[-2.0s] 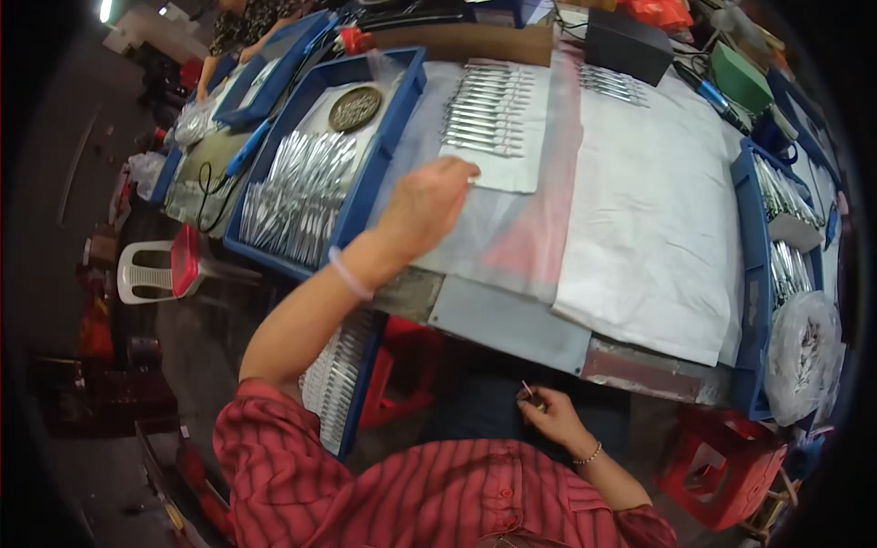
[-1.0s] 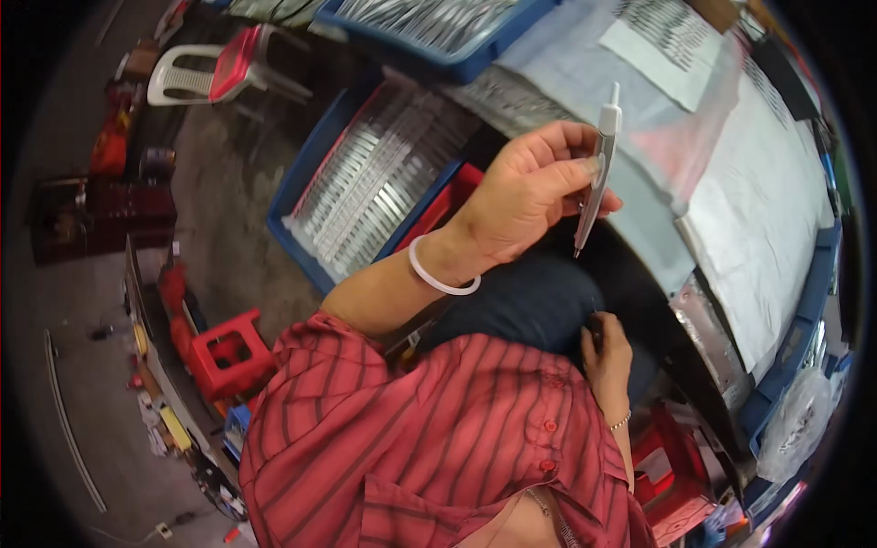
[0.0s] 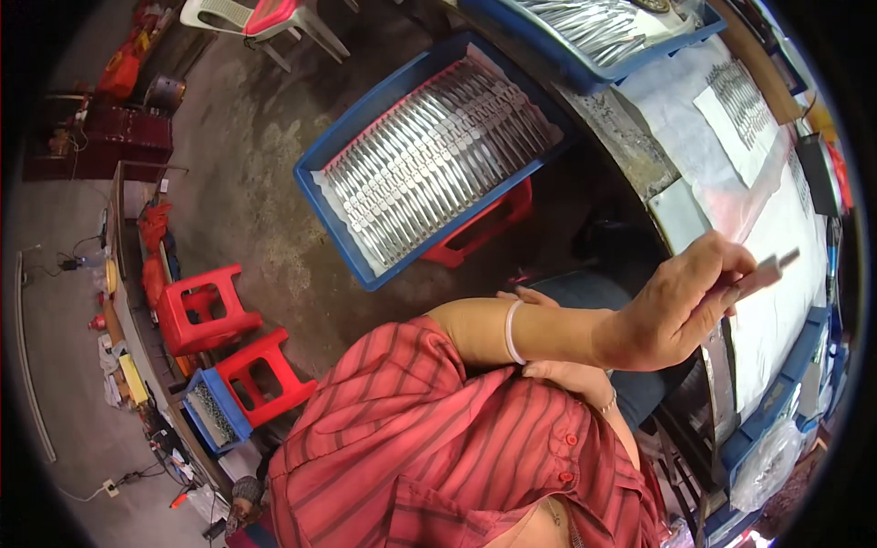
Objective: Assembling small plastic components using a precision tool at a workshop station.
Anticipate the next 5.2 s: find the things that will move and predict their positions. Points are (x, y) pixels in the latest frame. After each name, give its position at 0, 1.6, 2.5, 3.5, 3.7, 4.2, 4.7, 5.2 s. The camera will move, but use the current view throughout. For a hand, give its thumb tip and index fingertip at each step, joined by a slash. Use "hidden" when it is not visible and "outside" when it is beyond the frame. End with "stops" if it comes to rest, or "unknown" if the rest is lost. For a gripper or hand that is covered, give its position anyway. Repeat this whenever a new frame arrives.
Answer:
silver drafting compass with white head: (740, 288) (593, 331) (590, 328) (595, 322) stops
small screwdriver: hidden (631, 364) (616, 355) (635, 348) (633, 348) (622, 352) (621, 345) (633, 353)
left hand: (735, 293)/(752, 268) (606, 332)/(599, 346) (599, 331)/(588, 334) stops
right hand: (531, 382)/(521, 294) (628, 391)/(643, 364) (618, 372)/(626, 354) (629, 380)/(639, 346) (624, 386)/(639, 349) (615, 367)/(626, 348) (619, 364)/(621, 342) (624, 384)/(636, 353)

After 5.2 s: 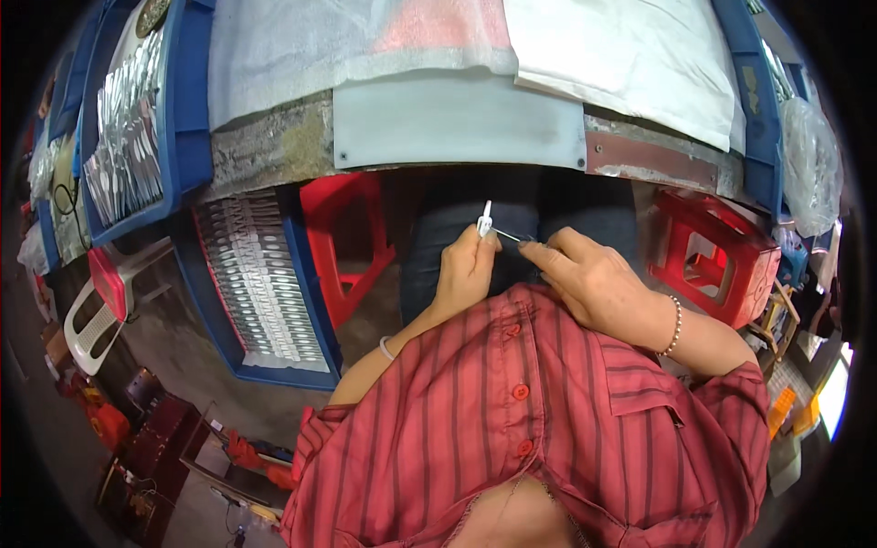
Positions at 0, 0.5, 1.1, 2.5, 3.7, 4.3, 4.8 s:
silver drafting compass with white head: (482, 233) (483, 236) (485, 237) (482, 237) (485, 233) (482, 232) (468, 259)
left hand: (488, 234)/(491, 246) (490, 237)/(489, 244) (493, 236)/(486, 243) (489, 239)/(492, 251) (491, 235)/(485, 241) (489, 232)/(488, 234) (476, 257)/(477, 246)
right hand: (554, 278)/(530, 244) (550, 239)/(531, 227) (533, 261)/(510, 238) (552, 272)/(530, 241) (533, 256)/(504, 223) (530, 247)/(515, 226) (467, 284)/(465, 287)

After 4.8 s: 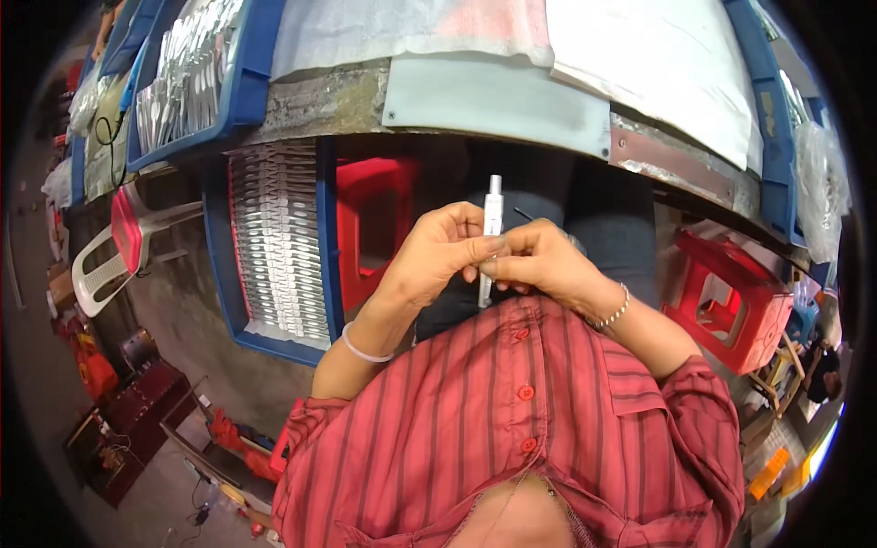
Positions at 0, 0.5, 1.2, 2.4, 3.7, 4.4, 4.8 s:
silver drafting compass with white head: (491, 240) (498, 237) (495, 237) (478, 258) (257, 303) (262, 320) (264, 325)
left hand: (499, 237)/(501, 230) (496, 241)/(498, 231) (488, 239)/(494, 232) (481, 246)/(499, 245) (337, 319)/(326, 311) (346, 331)/(337, 330) (350, 331)/(340, 334)
right hand: (487, 264)/(483, 269) (488, 265)/(499, 282) (480, 266)/(494, 284) (470, 276)/(471, 287) (255, 287)/(252, 277) (269, 317)/(261, 308) (270, 313)/(258, 311)

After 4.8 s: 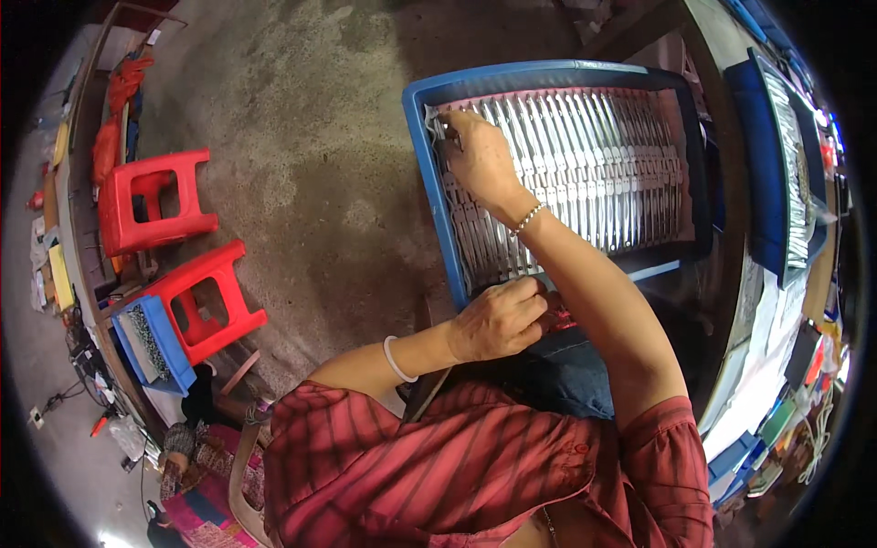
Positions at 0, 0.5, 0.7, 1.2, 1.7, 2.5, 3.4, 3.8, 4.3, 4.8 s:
silver drafting compass with white head: hidden hidden hidden (809, 353) (790, 317) (704, 442) (659, 415) (657, 413) (645, 412) (643, 405)
small screwdriver: hidden hidden hidden (631, 408) (631, 409) (649, 427) (657, 444) (659, 442) (648, 437) (645, 433)
left hand: (539, 324)/(535, 315) (540, 318)/(561, 309) (563, 355)/(583, 351) (755, 378)/(764, 378) (782, 294)/(785, 299) (686, 417)/(677, 415) (638, 401)/(625, 409) (633, 404)/(621, 411) (623, 403)/(612, 401) (619, 398)/(612, 394)
right hand: (451, 141)/(445, 118) (631, 289)/(630, 276) (643, 399)/(665, 384) (612, 406)/(620, 402) (614, 403)/(618, 393) (629, 419)/(635, 411) (635, 443)/(650, 431) (628, 452)/(647, 439) (624, 444)/(635, 429) (617, 437)/(632, 419)

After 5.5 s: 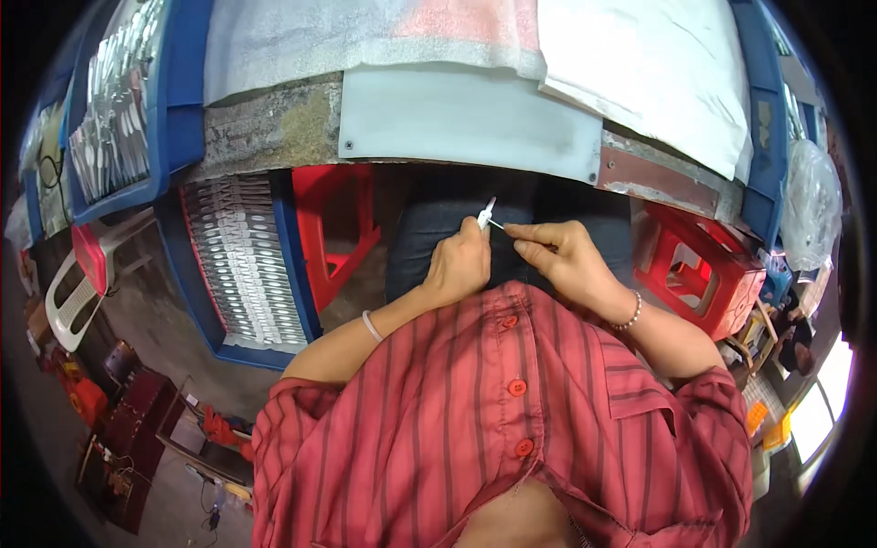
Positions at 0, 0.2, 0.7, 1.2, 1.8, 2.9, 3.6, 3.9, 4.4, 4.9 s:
left hand: (484, 232)/(473, 233) (485, 234)/(479, 235) (484, 233)/(490, 245) (483, 232)/(473, 239) (483, 231)/(472, 233) (486, 231)/(482, 239) (488, 235)/(479, 237) (485, 227)/(477, 231) (482, 230)/(484, 245) (485, 232)/(482, 242)
right hand: (522, 244)/(511, 222) (532, 261)/(517, 232) (546, 275)/(528, 248) (528, 248)/(522, 236) (520, 250)/(507, 228) (535, 253)/(528, 230) (532, 267)/(509, 238) (520, 252)/(505, 224) (547, 280)/(532, 246) (543, 244)/(527, 227)

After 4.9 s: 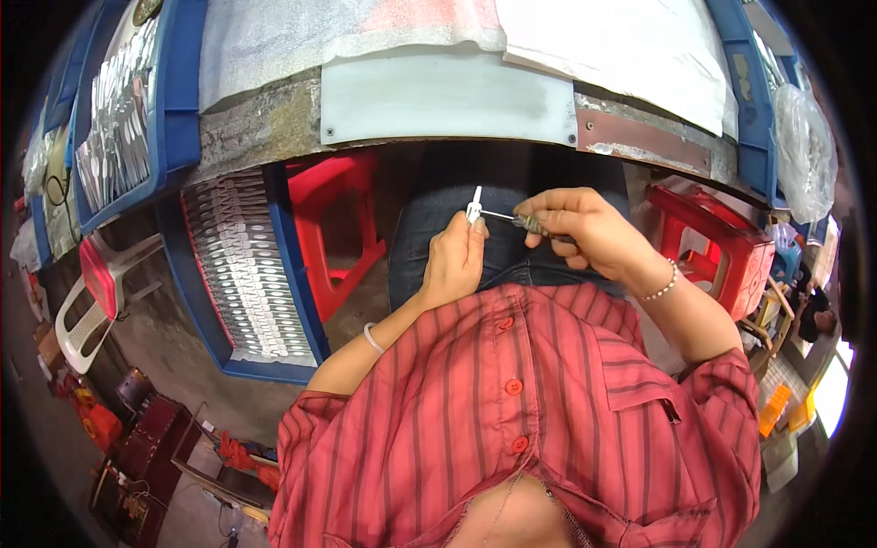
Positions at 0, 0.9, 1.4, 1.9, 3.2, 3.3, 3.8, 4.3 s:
silver drafting compass with white head: (471, 219) (476, 214) (474, 211) (464, 229) (463, 236) (463, 238) (456, 237) (456, 241)
small screwdriver: (525, 222) (520, 222) (517, 216) (566, 242) stops
left hand: (481, 222)/(480, 233) (481, 221)/(474, 224) (479, 214)/(475, 222) (472, 233)/(484, 230) (455, 239)/(462, 229) (457, 242)/(464, 232) (453, 242)/(459, 231) (449, 245)/(452, 231)
right hand: (539, 224)/(521, 209) (518, 238)/(496, 211) (524, 234)/(500, 205) (480, 262)/(472, 251) (452, 266)/(469, 284) (453, 270)/(470, 287) (446, 269)/(462, 286) (449, 274)/(451, 288)

